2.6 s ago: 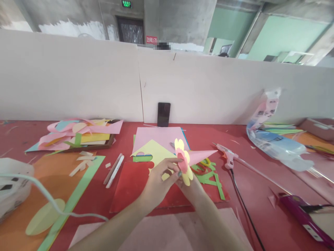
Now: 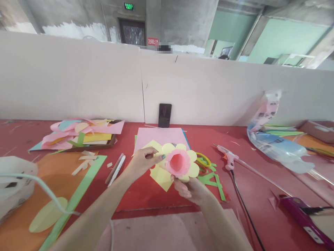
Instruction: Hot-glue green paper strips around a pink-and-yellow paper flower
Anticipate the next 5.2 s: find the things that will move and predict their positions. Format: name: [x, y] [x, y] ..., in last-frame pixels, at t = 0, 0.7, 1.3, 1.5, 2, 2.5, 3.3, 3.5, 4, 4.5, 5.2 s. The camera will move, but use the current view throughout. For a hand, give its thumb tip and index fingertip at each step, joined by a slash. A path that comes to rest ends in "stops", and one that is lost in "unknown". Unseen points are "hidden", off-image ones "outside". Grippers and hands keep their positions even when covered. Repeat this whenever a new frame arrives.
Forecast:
pink-and-yellow paper flower: [178, 162] [173, 159] [173, 160] stops
right hand: [178, 175]/[173, 180] [177, 170]/[174, 173] [187, 160]/[186, 170] [183, 162]/[184, 168] stops

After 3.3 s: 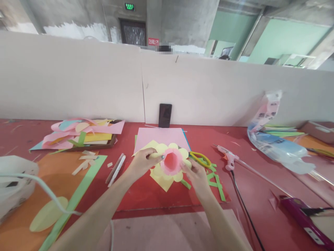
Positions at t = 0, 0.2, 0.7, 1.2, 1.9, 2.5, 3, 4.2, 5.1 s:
pink-and-yellow paper flower: [172, 161] [172, 161] [172, 161] [172, 161] [171, 161] [176, 156] [174, 158] [178, 152] [174, 155]
left hand: [163, 156]/[152, 161] [164, 156]/[151, 162] [164, 155]/[153, 162] [163, 155]/[153, 162] [162, 154]/[152, 162] [159, 151]/[158, 155] [164, 158]/[162, 161] [155, 147]/[160, 159] [160, 153]/[151, 159]
right hand: [182, 163]/[184, 169] [182, 164]/[184, 169] [182, 163]/[184, 169] [182, 163]/[184, 169] [182, 164]/[184, 169] [186, 165]/[186, 167] [186, 162]/[185, 164] [187, 161]/[187, 165] [194, 158]/[188, 166]

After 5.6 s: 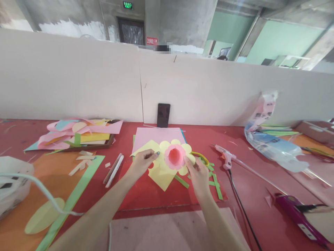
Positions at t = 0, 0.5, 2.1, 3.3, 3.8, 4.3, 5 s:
pink-and-yellow paper flower: [175, 156] [172, 164] [164, 171] [161, 172] [159, 171] [160, 172] [161, 173]
left hand: [159, 152]/[151, 161] [162, 158]/[156, 165] unknown
right hand: [187, 159]/[185, 160] [185, 162]/[183, 161] [181, 169]/[175, 164] [185, 161]/[181, 160] [207, 156]/[207, 157] [199, 155]/[195, 156] [178, 163]/[177, 168]

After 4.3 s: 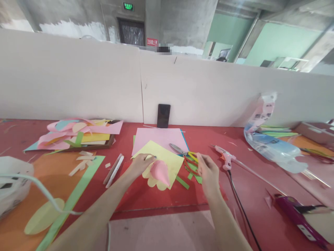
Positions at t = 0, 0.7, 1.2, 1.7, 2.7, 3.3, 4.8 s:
pink-and-yellow paper flower: [160, 172] [161, 174] [161, 172] [161, 173] [166, 170] [168, 165] [167, 175]
right hand: [199, 156]/[195, 157] [178, 164]/[177, 168] [183, 161]/[180, 163] [183, 160]/[183, 165] [178, 163]/[179, 167] [181, 163]/[181, 165] [178, 166]/[178, 169]

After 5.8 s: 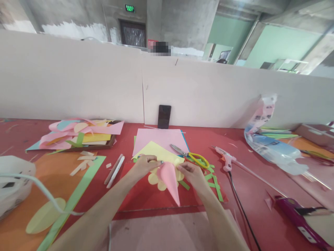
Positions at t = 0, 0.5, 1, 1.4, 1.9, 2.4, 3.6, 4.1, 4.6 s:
left hand: [162, 162]/[152, 166] [162, 163]/[153, 167] [162, 163]/[156, 168] [147, 144]/[149, 151] [142, 138]/[155, 140] [140, 136]/[158, 134] [147, 140]/[153, 139] [166, 158]/[171, 150] [168, 162]/[171, 157]
right hand: [179, 167]/[178, 169] [179, 167]/[178, 169] [179, 166]/[178, 169] [177, 168]/[177, 170] [191, 157]/[189, 158] [159, 143]/[160, 148] [199, 142]/[200, 135] [180, 152]/[181, 148] [180, 149]/[182, 148]

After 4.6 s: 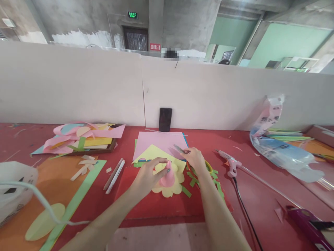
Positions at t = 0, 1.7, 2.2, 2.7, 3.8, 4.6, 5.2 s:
pink-and-yellow paper flower: [168, 177] hidden hidden [161, 176] [159, 176] [160, 174] [161, 172]
yellow- and red-handled scissors: [188, 156] [183, 154] [172, 152] [162, 150] stops
cut yellow paper sheet: [157, 154] [157, 154] [157, 154] [160, 160] [149, 152] stops
right hand: [182, 153]/[184, 151] [190, 145]/[190, 145] unknown

